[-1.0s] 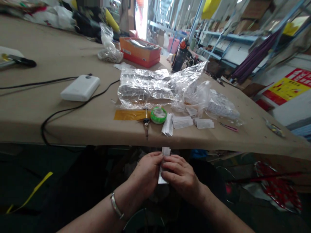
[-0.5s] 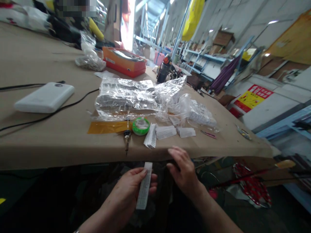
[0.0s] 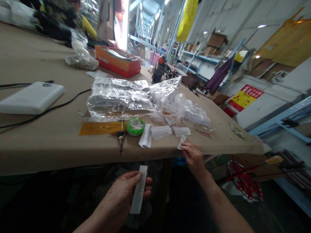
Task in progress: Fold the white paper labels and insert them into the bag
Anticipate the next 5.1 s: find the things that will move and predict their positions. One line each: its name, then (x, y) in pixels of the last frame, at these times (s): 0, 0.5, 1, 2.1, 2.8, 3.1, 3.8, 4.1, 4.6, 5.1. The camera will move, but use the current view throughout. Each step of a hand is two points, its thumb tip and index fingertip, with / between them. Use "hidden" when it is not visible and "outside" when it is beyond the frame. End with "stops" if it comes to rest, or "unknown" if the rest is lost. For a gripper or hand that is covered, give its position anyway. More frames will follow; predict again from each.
white paper label stack: (139, 190) (133, 189) (133, 187) (133, 205) (130, 204) (129, 203) (119, 190) (118, 177) (119, 164) (119, 162)
small white paper label: (182, 142) (139, 175) hidden hidden hidden hidden hidden hidden hidden hidden
left hand: (145, 175)/(145, 175) (140, 175)/(140, 175) (140, 174)/(140, 175) (144, 187)/(146, 193) (142, 187)/(142, 197) (141, 188)/(142, 192) (128, 180)/(128, 189) (125, 176)/(125, 187) (118, 165)/(122, 167) (119, 162)/(123, 164)
right hand: (183, 150)/(179, 147) (137, 204)/(131, 207) (137, 201)/(132, 204) (141, 195)/(134, 180) (137, 192)/(134, 174) (136, 190)/(133, 173) (126, 176)/(128, 176) (122, 172)/(122, 175) (121, 162)/(121, 165) (123, 159)/(122, 163)

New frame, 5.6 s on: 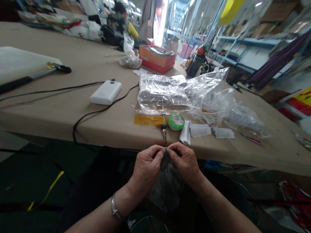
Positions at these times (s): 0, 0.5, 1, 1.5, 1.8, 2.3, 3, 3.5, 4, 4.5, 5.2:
white paper label stack: hidden hidden (193, 146) (181, 172) (179, 176) (186, 176) (182, 177) (180, 178) (182, 181) (180, 182) (178, 184)
white paper label: hidden hidden hidden hidden (202, 139) (186, 173) hidden hidden hidden hidden hidden
left hand: (166, 151)/(169, 154) (157, 161)/(158, 157) (186, 160)/(188, 163) (186, 161)/(186, 161) (185, 165)/(184, 165) (188, 166)/(190, 164) (187, 165)/(187, 165) (185, 167)/(185, 166) (185, 168)/(186, 169) (185, 169)/(185, 170) (183, 172)/(184, 171)
right hand: (168, 152)/(167, 153) (190, 149)/(188, 137) (197, 157)/(192, 156) (196, 146)/(199, 133) (200, 147)/(198, 142) (191, 185)/(186, 187) (218, 145)/(223, 133) (225, 150)/(220, 146) (227, 151)/(221, 145) (226, 148)/(222, 146) (183, 193)/(176, 195)

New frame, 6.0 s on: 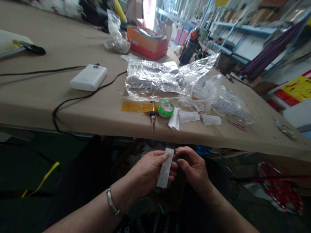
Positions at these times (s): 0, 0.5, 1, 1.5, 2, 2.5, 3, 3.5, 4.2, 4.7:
white paper label stack: (165, 168) (165, 176) (167, 184) (163, 175) (156, 169) (152, 151) (152, 139) (153, 136) (154, 138) hidden
left hand: (171, 154)/(176, 157) (176, 164)/(177, 171) (177, 172)/(178, 184) (173, 164)/(174, 172) (166, 157)/(167, 162) (158, 148)/(158, 159) (153, 140)/(157, 142) (151, 136)/(155, 139) (151, 138)/(155, 141) (142, 147)/(145, 145)
right hand: (177, 163)/(176, 155) (172, 157)/(174, 160) (178, 180)/(169, 170) (171, 167)/(167, 150) (166, 155)/(165, 147) (155, 145)/(156, 147) (155, 137)/(155, 140) (155, 135)/(155, 138) (156, 139)/(156, 137) (167, 114)/(166, 105)

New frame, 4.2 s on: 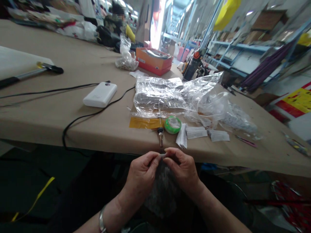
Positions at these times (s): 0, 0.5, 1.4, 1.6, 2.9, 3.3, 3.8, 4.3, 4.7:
white paper label stack: hidden hidden (188, 144) (185, 167) (182, 180) (178, 180) (176, 183) (174, 181) (173, 178)
small white paper label: hidden hidden hidden hidden hidden hidden (219, 145) (176, 169) hidden
left hand: (160, 157)/(164, 160) (149, 165)/(152, 162) (182, 169)/(183, 172) (192, 162)/(191, 164) (187, 171)/(189, 170) (186, 169)/(186, 170) (183, 171)/(183, 172) (182, 171)/(180, 174) (178, 168)/(179, 172)
right hand: (166, 159)/(165, 155) (176, 131)/(175, 121) (195, 156)/(189, 153) (192, 183)/(185, 180) (187, 189)/(181, 189) (202, 170)/(204, 151) (221, 155)/(218, 154) (179, 194)/(174, 194) (176, 194)/(171, 193)

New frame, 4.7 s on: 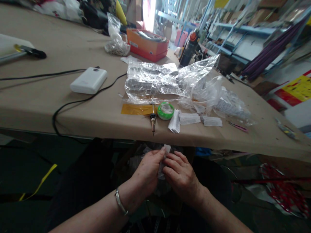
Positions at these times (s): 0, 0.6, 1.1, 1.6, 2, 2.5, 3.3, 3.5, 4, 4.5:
white paper label stack: (164, 160) (170, 177) (169, 176) (165, 173) (164, 173) (162, 172) (162, 171) (162, 171) (162, 171) (158, 153)
left hand: (169, 151)/(169, 154) (178, 163)/(181, 168) (178, 166)/(178, 173) (175, 163)/(175, 169) (174, 163)/(174, 169) (170, 160)/(172, 166) (171, 160)/(172, 167) (170, 160)/(172, 167) (170, 159)/(172, 165) (162, 155)/(164, 158)
right hand: (166, 172)/(161, 172) (178, 173)/(168, 159) (175, 171)/(167, 157) (172, 164)/(169, 152) (170, 164)/(169, 148) (173, 160)/(173, 160) (171, 156)/(172, 160) (170, 155)/(171, 159) (169, 156)/(170, 156) (162, 150)/(163, 154)

